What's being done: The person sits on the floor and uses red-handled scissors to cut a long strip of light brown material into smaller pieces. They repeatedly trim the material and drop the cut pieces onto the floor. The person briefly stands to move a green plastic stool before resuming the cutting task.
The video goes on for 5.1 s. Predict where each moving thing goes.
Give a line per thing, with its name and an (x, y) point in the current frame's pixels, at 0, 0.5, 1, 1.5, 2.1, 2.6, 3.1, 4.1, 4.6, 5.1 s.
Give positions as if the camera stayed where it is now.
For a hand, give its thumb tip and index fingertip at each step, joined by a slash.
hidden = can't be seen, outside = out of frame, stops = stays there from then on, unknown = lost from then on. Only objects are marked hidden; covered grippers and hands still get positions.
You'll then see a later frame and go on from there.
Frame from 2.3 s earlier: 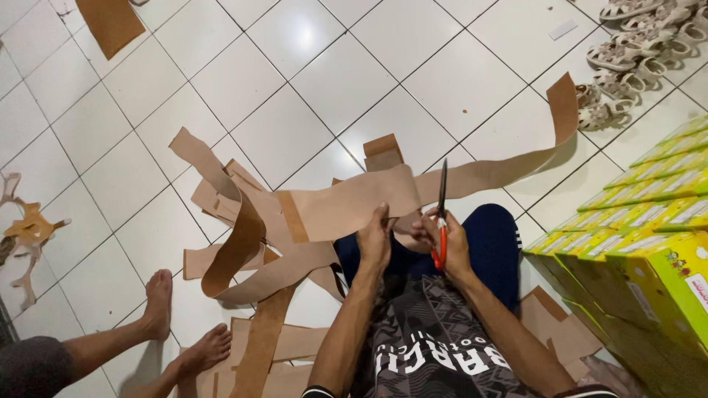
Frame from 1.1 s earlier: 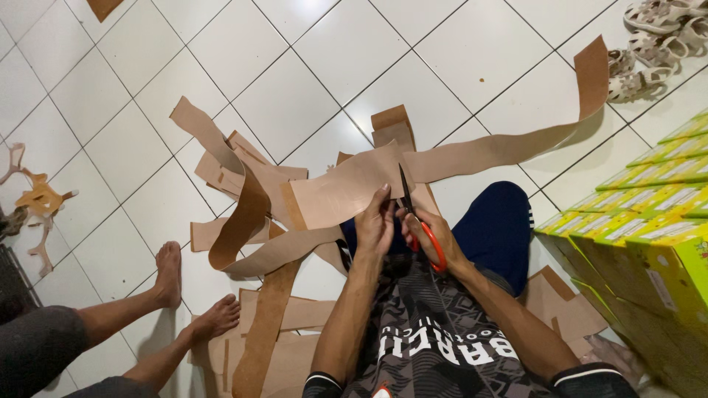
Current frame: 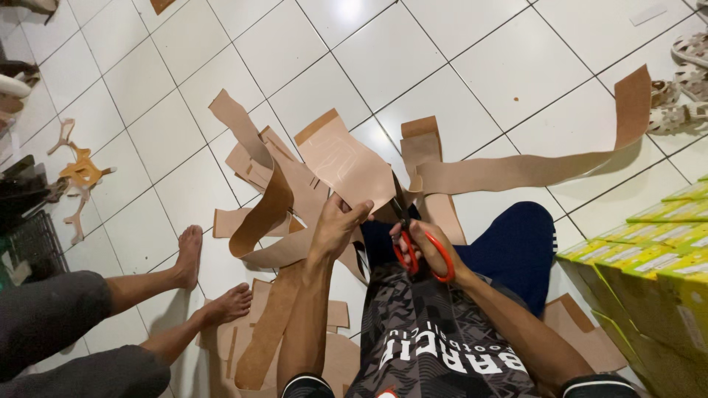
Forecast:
red-handled scissors: (408, 227) (422, 229) (433, 224) (440, 226) (441, 225) (443, 227) (441, 231) (439, 238) (446, 241) (446, 241)
wide light brown material sheet: (347, 166) (366, 150) (427, 151) (446, 165) (447, 177) (448, 174) (433, 174) (427, 163) (434, 149) (429, 151)
left hand: (371, 200)/(369, 194) (383, 204)/(378, 187) (398, 182)/(393, 151) (412, 190)/(408, 158) (411, 188)/(407, 170) (413, 191)/(414, 180) (408, 197)/(410, 185) (410, 201)/(408, 170) (423, 209)/(414, 167) (419, 197)/(410, 166)
right hand: (416, 222)/(395, 235) (414, 231)/(421, 250) (431, 225)/(417, 232) (431, 230)/(429, 236) (428, 234)/(432, 247) (430, 233)/(436, 249) (433, 236)/(424, 247) (433, 247)/(433, 247) (431, 239)/(423, 244) (433, 244)/(428, 248)

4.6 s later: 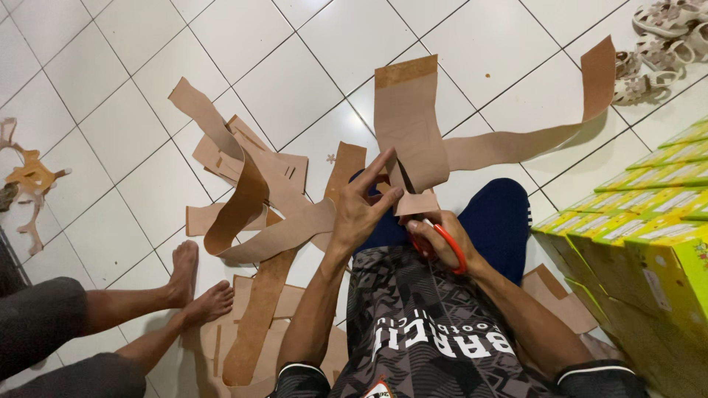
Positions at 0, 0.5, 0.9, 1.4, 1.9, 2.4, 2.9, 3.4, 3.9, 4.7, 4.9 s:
red-handled scissors: (426, 223) (426, 223) (428, 225) (432, 229) (431, 222) (423, 217) (417, 215) (418, 216) (409, 206) (424, 206) (425, 209)
wide light brown material sheet: (409, 130) (405, 134) (406, 128) (398, 147) (394, 150) (391, 160) (385, 162) (386, 164) (370, 153) (418, 155) (421, 164)
left hand: (402, 192)/(391, 150) (397, 180)/(386, 149) (401, 188)/(389, 158) (391, 176)/(362, 150) (385, 183)/(381, 166) (388, 190)/(379, 175) (388, 189)/(379, 182) (393, 190)/(385, 181) (362, 175)/(364, 168) (385, 173)/(380, 176) (394, 175)/(388, 174)
right hand: (412, 222)/(404, 228) (414, 227)/(410, 231) (414, 218)/(406, 223) (418, 226)/(416, 236) (409, 220)/(399, 224) (416, 215)/(406, 226) (411, 215)/(408, 230) (412, 215)/(410, 233) (404, 213)/(397, 222) (419, 215)/(413, 221) (418, 215)/(421, 226)

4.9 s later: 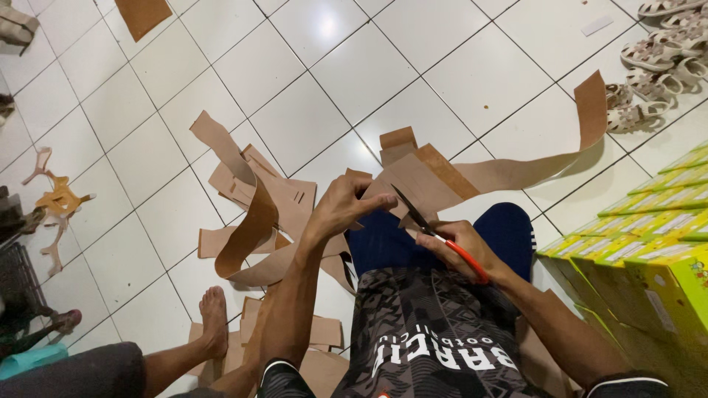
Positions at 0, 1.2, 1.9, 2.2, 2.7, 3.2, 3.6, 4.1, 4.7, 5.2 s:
red-handled scissors: (428, 231) (455, 203) (427, 226) (429, 227) (432, 228) (440, 226) (440, 228) (442, 226) (436, 225) (436, 224)
wide light brown material sheet: (418, 184) (448, 192) stops
small U-shaped light brown cutout: hidden (391, 211) (371, 188) (372, 189) (377, 199) (392, 208) (399, 208) (398, 207) (379, 188) (386, 169)
left hand: (397, 198)/(392, 197) (422, 213)/(413, 186) (399, 185)/(386, 164) (402, 187)/(390, 164) (406, 191)/(402, 178) (416, 200)/(413, 189) (420, 200)/(414, 192) (419, 205)/(414, 189) (410, 196)/(406, 185) (412, 199)/(401, 178)
right hand: (422, 237)/(425, 248) (433, 211)/(434, 202) (421, 234)/(413, 225) (424, 235)/(418, 231) (428, 238)/(422, 238) (432, 231)/(433, 248) (429, 230)/(429, 245) (432, 229)/(430, 241) (427, 234)/(423, 233) (425, 228)/(418, 227)

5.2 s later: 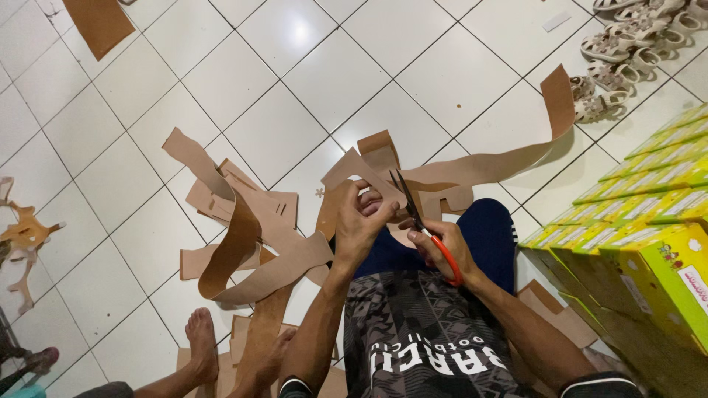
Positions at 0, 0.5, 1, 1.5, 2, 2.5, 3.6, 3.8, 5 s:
small U-shaped light brown cutout: (366, 176) (377, 163) (384, 172) (395, 191) (404, 201) (418, 220) (412, 226) (406, 227) (370, 205)
left hand: (394, 203)/(381, 183) (390, 202)/(376, 170) (395, 201)/(389, 183) (392, 191)/(385, 169) (406, 202)/(397, 179) (400, 200)/(395, 186) (406, 207)/(391, 181) (402, 205)/(387, 175) (388, 199)/(376, 179)
right hand: (410, 231)/(403, 231) (414, 238)/(413, 239) (415, 235)/(407, 236) (415, 242)/(410, 250) (417, 233)/(420, 249) (410, 228)/(414, 240) (420, 229)/(413, 228) (420, 231)/(414, 230) (407, 226)/(400, 230)

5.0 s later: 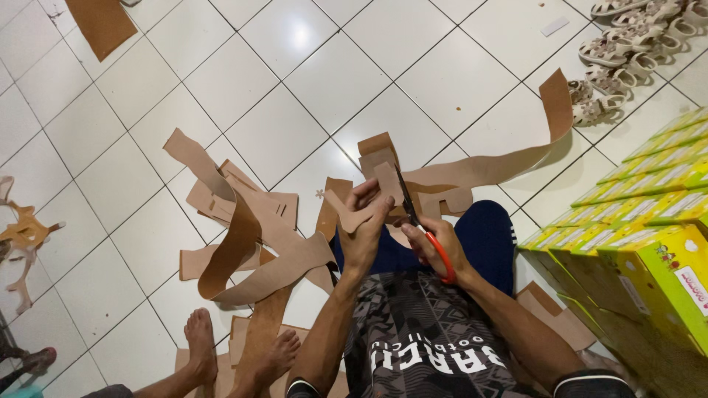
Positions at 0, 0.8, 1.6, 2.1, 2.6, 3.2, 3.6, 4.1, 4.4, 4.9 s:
red-handled scissors: (416, 222) (422, 227) (427, 223) (461, 234) (480, 269) (491, 257) (454, 231) (415, 248) (406, 252) (410, 253)
wide light brown material sheet: (427, 199) (427, 199) (427, 199) (427, 199) (407, 194) (412, 195) (410, 181) (348, 240) (340, 265) (356, 256)
small U-shaped light brown cutout: (370, 206) (374, 209) (385, 213) (332, 136) (342, 135) stops
left hand: (388, 200)/(376, 180) (392, 203)/(391, 191) (404, 200)/(404, 189) (347, 129)/(340, 131) (445, 217)/(439, 209) (469, 211)/(458, 200) (418, 181)/(415, 172) (340, 189)/(344, 183) (350, 206)/(353, 202) (375, 221)/(372, 224)
right hand: (407, 227)/(400, 231) (411, 232)/(403, 229) (418, 225)/(412, 242) (453, 231)/(440, 241) (471, 268)/(460, 272) (473, 253)/(472, 255) (441, 230)/(444, 238) (411, 254)/(404, 253) (398, 261)/(393, 255) (404, 263)/(407, 272)

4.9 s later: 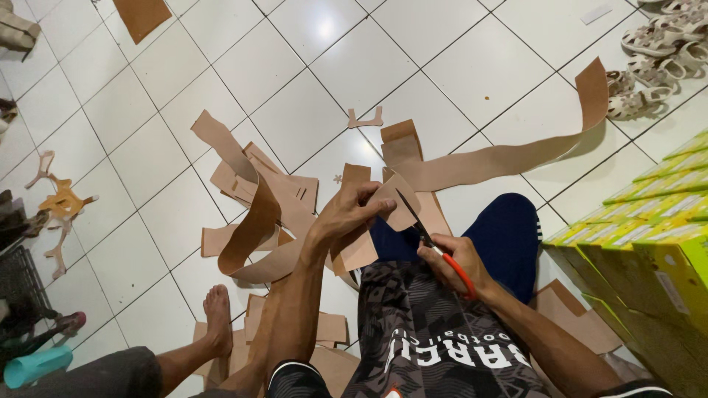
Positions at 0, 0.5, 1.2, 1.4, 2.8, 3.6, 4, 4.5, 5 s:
red-handled scissors: (428, 240) (450, 212) (434, 220) (441, 216) (442, 223) (444, 224) (444, 226) stops
wide light brown material sheet: (378, 212) (466, 175) stops
notched light brown material piece: hidden (391, 243) (365, 161) (367, 163) (411, 150) (432, 165) (422, 171) (437, 181) (427, 190)
left hand: (394, 204)/(391, 209) (410, 222)/(408, 218) (381, 170)/(373, 157) (380, 170)/(376, 154) (394, 168)/(387, 140) (410, 182)/(408, 158) (403, 171)/(405, 157) (413, 183)/(415, 175) (413, 189)/(416, 180)
right hand: (421, 250)/(424, 260) (431, 225)/(433, 217) (433, 220)/(418, 222) (434, 217)/(422, 212) (438, 230)/(432, 242) (441, 231)/(432, 239) (435, 232)/(435, 242) (439, 229)/(445, 249) (444, 231)/(438, 243)

